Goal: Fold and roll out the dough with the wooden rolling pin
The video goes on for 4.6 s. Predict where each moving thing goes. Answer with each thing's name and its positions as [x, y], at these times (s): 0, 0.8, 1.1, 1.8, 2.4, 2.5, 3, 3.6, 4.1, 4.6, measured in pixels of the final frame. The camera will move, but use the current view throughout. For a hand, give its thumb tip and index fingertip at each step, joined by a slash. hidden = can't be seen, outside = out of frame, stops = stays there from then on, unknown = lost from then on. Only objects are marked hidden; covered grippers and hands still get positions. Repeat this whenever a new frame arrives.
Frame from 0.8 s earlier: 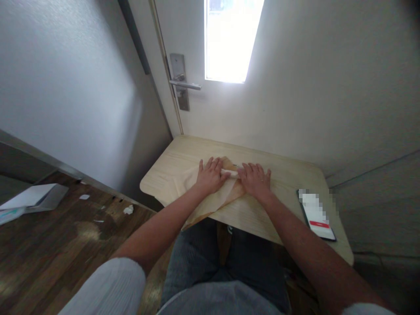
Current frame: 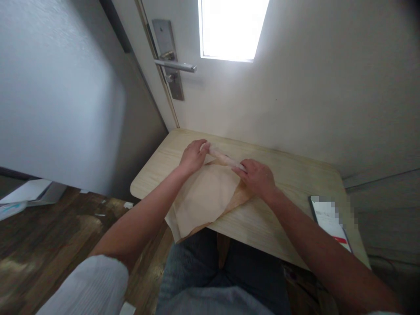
wooden rolling pin: [227, 160] [213, 162] [213, 162] [214, 166] [215, 166] [216, 172] [225, 192] [220, 210] [232, 220] [218, 217]
left hand: [208, 143]/[208, 143] [208, 152]/[206, 147] [207, 150]/[205, 147] [209, 156]/[208, 152] [211, 156]/[209, 153] [213, 163]/[209, 156] [215, 195]/[221, 187] [231, 181]/[237, 169] [251, 187]/[258, 178] [243, 185]/[249, 174]
right hand: [234, 169]/[240, 169] [212, 151]/[217, 144] [212, 149]/[216, 145] [216, 155]/[219, 147] [217, 153]/[220, 148] [219, 161]/[222, 153] [231, 203]/[236, 197] [214, 225]/[220, 233] [225, 223]/[232, 238] [210, 229]/[218, 239]

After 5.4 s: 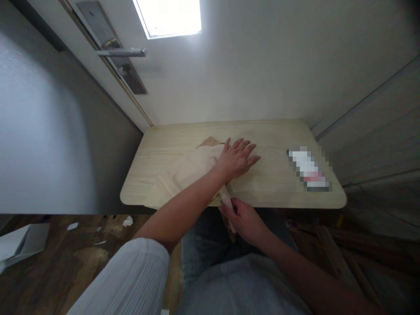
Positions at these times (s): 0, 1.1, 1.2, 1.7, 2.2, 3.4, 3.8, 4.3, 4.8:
wooden rolling pin: [225, 197] [210, 173] [207, 171] [199, 163] [207, 167] [207, 159] [191, 171] [206, 166] [228, 154]
pale sheet of dough: [198, 171] [198, 171] [198, 171] [198, 171] [198, 171] [198, 171] [198, 171] [190, 184] [203, 174]
wooden cutting board with metal handle: [203, 173] [203, 173] [203, 173] [203, 173] [203, 173] [203, 173] [203, 173] [198, 180] [206, 174]
left hand: [258, 157]/[256, 146] [207, 178]/[206, 176] [202, 175]/[202, 174] [198, 167]/[195, 161] [201, 172]/[201, 171] [207, 141]/[209, 136] [190, 153]/[193, 144] [190, 202]/[173, 193] [194, 191]/[179, 181]
right hand: [221, 206]/[224, 214] [209, 158]/[206, 148] [205, 155]/[202, 145] [190, 144]/[193, 134] [212, 169]/[210, 159] [202, 169]/[205, 154] [189, 185]/[189, 166] [209, 171]/[215, 169] [228, 161]/[233, 157]

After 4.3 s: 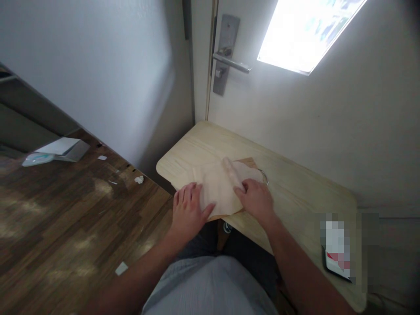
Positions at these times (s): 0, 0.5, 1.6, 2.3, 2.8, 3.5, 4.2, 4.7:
wooden rolling pin: [238, 180] [262, 182] [270, 202] [252, 189] [255, 177] [253, 195] [255, 169] [256, 180]
pale sheet of dough: [216, 187] [232, 185] [243, 184] [243, 180] stops
wooden cutting board with metal handle: [224, 188] [233, 187] [241, 191] [239, 186] stops
left hand: [211, 204]/[202, 187] [218, 197]/[210, 180] [230, 171]/[223, 157] [243, 177]/[244, 167] [252, 159]/[257, 148] [242, 195]/[247, 179] [258, 150]/[259, 139] [251, 175]/[251, 158]
right hand: [239, 187]/[243, 187] [259, 188]/[265, 187] [269, 204]/[270, 205] [256, 196]/[259, 186] [266, 173]/[275, 164] [256, 213]/[267, 198] [266, 159]/[278, 152] [260, 184]/[273, 173]

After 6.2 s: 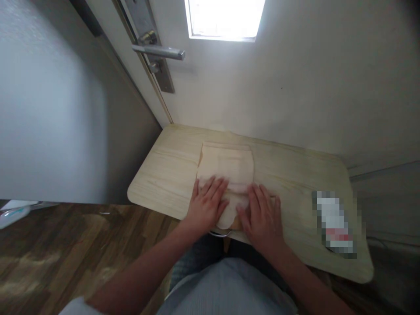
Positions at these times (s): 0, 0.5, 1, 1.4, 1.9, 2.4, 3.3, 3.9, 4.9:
wooden rolling pin: [234, 187] [216, 187] [213, 171] [213, 163] [212, 172] [215, 159] [263, 191] [257, 180] [249, 184]
left hand: [229, 198]/[230, 180] [206, 196]/[204, 186] [206, 164]/[201, 149] [204, 152]/[200, 140] [205, 165]/[201, 150] [208, 141]/[204, 132] [197, 195]/[197, 186] [226, 225]/[223, 208] [233, 199]/[230, 201]
right hand: [240, 204]/[248, 185] [228, 193]/[227, 181] [219, 160]/[223, 145] [219, 149]/[225, 138] [219, 167]/[227, 152] [220, 144]/[226, 135] [249, 192]/[253, 198] [246, 186]/[248, 186] [238, 189]/[242, 187]

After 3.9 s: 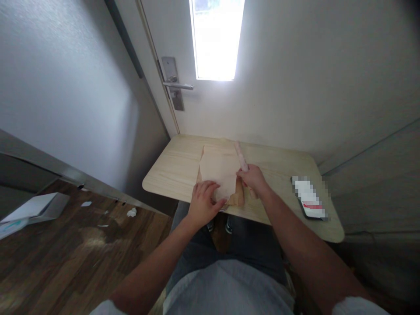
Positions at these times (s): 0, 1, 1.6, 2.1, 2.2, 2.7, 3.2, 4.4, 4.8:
wooden rolling pin: [245, 168] [240, 171] [236, 158] [240, 132] [241, 126] [251, 99] [260, 190] [251, 208] [251, 160]
pale sheet of dough: [219, 171] [218, 166] [217, 165] [219, 150] [219, 146] [223, 128] [223, 173] [222, 175] [222, 163]
left hand: [223, 200]/[220, 187] [228, 180]/[226, 183] [205, 177]/[211, 171] [205, 141]/[211, 140] [205, 133]/[209, 133] [208, 103]/[210, 103] [214, 195]/[223, 191] [221, 208]/[214, 192] [218, 174]/[210, 162]
right hand: [238, 174]/[239, 174] [232, 175]/[235, 174] [227, 161]/[228, 161] [231, 138]/[232, 138] [231, 133]/[233, 131] [237, 109]/[239, 107] [243, 191]/[245, 190] [241, 196]/[243, 201] [238, 158]/[243, 161]

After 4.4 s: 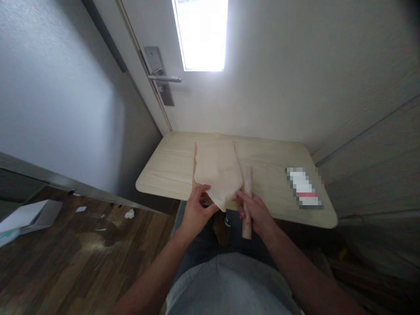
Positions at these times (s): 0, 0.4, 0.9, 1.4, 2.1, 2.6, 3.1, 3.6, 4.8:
wooden rolling pin: [247, 201] [246, 154] [251, 176] [255, 225] [255, 204] [236, 186] [244, 189] [250, 195] [235, 146]
pale sheet of dough: [218, 171] [217, 158] [215, 179] [218, 193] [216, 177] stops
left hand: [218, 204]/[210, 189] [212, 170]/[204, 158] [213, 206]/[199, 185] [219, 247]/[211, 227] [203, 224]/[205, 219] [206, 196]/[206, 188] [203, 198]/[194, 186] [197, 203]/[190, 193] [195, 153]/[192, 156]
right hand: [237, 190]/[239, 195] [232, 152]/[238, 155] [236, 174]/[243, 179] [240, 218]/[248, 223] [249, 209]/[253, 210] [238, 191]/[237, 184] [243, 194]/[244, 188] [241, 201]/[246, 201] [229, 152]/[232, 152]

